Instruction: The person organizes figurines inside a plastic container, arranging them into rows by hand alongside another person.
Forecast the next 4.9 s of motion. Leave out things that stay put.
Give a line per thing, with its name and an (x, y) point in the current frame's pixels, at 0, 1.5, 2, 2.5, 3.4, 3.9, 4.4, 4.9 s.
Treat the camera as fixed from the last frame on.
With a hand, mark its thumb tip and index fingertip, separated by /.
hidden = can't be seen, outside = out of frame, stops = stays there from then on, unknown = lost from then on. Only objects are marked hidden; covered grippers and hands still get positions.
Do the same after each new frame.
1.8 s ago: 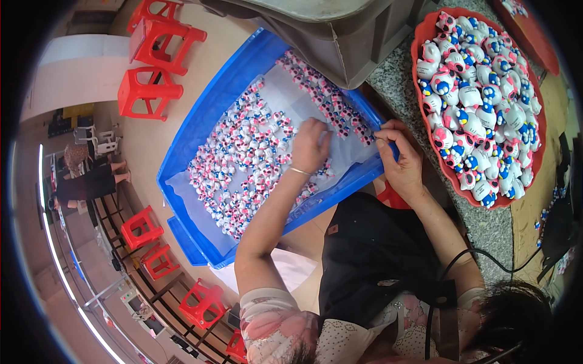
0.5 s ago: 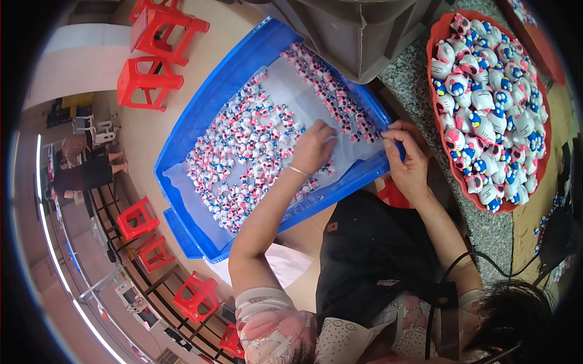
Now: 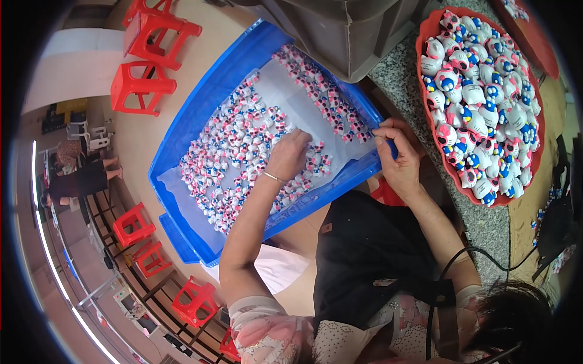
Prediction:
left hand: (304, 151)/(309, 143) (327, 140)/(330, 133) (287, 115)/(287, 107) (272, 71)/(268, 64) (265, 85)/(258, 82) (280, 87)/(272, 85) (276, 75)/(268, 68) (288, 114)/(281, 110)
right hand: (380, 139)/(379, 132) (378, 141)/(376, 135) (377, 145)/(374, 140) (376, 145)/(373, 141) (369, 160)/(365, 149) (374, 151)/(369, 144) (376, 148)/(369, 141) (376, 146)/(369, 139)

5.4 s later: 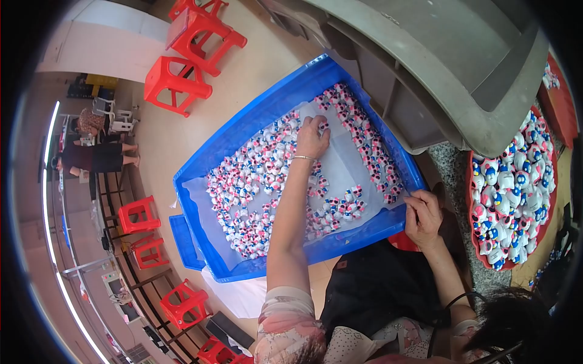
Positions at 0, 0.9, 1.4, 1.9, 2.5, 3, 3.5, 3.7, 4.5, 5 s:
small white, pink and blue cat figurine: hidden hidden (309, 132) (328, 130) hidden hidden hidden hidden hidden hidden
left hand: (331, 129)/(324, 122) (302, 122)/(297, 118) (299, 129)/(297, 121) (332, 132)/(328, 127) (308, 139)/(305, 130) (337, 147)/(338, 139) (348, 179)/(347, 167) (361, 197)/(362, 188) (340, 144)/(328, 133) (314, 156)/(315, 147)

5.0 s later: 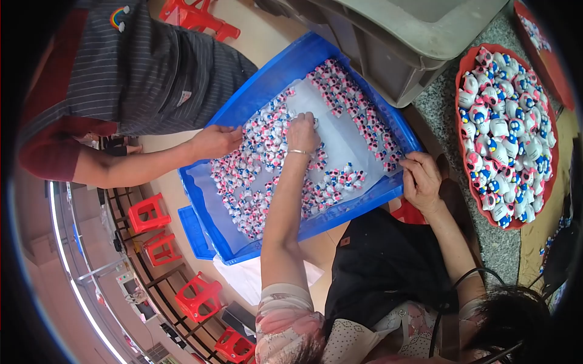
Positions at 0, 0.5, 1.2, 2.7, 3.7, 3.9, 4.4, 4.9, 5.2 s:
small white, pink and blue cat figurine: hidden hidden hidden hidden hidden (327, 211) (348, 179) (352, 166) (358, 151)
left hand: (311, 130)/(311, 122) (334, 137)/(336, 128) outside (290, 183)/(292, 179) (296, 187)/(298, 179) (334, 190)/(331, 175) (342, 174)/(348, 170) (348, 169)/(355, 158) (358, 155)/(355, 144)
right hand: (409, 167)/(403, 161) (409, 168)/(405, 163) (411, 173)/(411, 161) (386, 158)/(383, 151) (390, 165)/(386, 154) (370, 164)/(359, 160) (405, 143)/(411, 148) (402, 147)/(409, 149) (404, 148)/(410, 149)

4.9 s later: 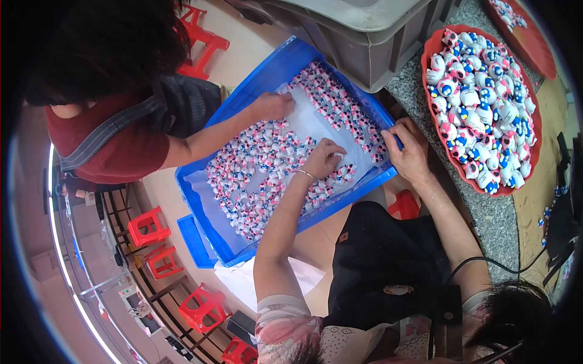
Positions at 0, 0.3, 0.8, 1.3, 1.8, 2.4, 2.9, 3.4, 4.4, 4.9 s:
small white, pink and blue cat figurine: (338, 156) (343, 141) (345, 134) (345, 133) hidden hidden hidden hidden hidden hidden
left hand: (338, 163)/(343, 152) (346, 149)/(342, 139) (345, 143)/(337, 130) (343, 172)/(343, 164) (350, 152)/(351, 143) (350, 172)/(348, 165) (353, 172)/(358, 168) (346, 164)/(350, 159) (360, 169)/(363, 161) (366, 170)/(367, 164)

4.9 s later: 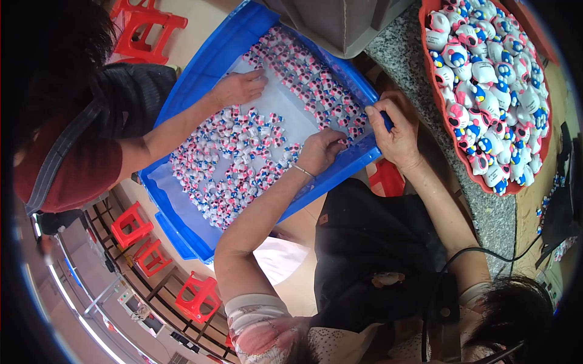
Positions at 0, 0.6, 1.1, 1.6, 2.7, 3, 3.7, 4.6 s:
left hand: (342, 147)/(344, 140) (310, 166)/(316, 158) (317, 155)/(326, 145) (334, 145)/(332, 133) (325, 156)/(342, 142) (319, 151)/(335, 132) (310, 132)/(315, 106) (290, 104)/(286, 77)

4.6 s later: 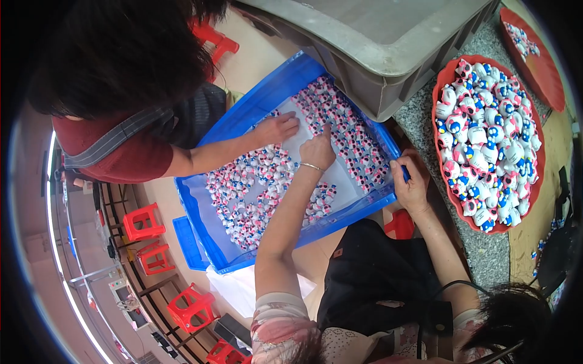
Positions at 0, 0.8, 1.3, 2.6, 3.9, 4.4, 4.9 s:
small white, pink and blue cat figurine: hidden hidden hidden hidden hidden (369, 177) (342, 179)
left hand: (327, 147)/(327, 124) (320, 129)/(312, 105) (310, 111)/(303, 93) (305, 115)/(294, 100) (308, 149)/(313, 125) (361, 188)/(358, 168) (349, 189)/(349, 174)
right hand: (392, 163)/(397, 168) (392, 164)/(397, 168) (393, 164)/(397, 168) (384, 168)/(384, 162) (384, 168)/(384, 161) (372, 170)/(365, 144) (360, 176)/(350, 160)

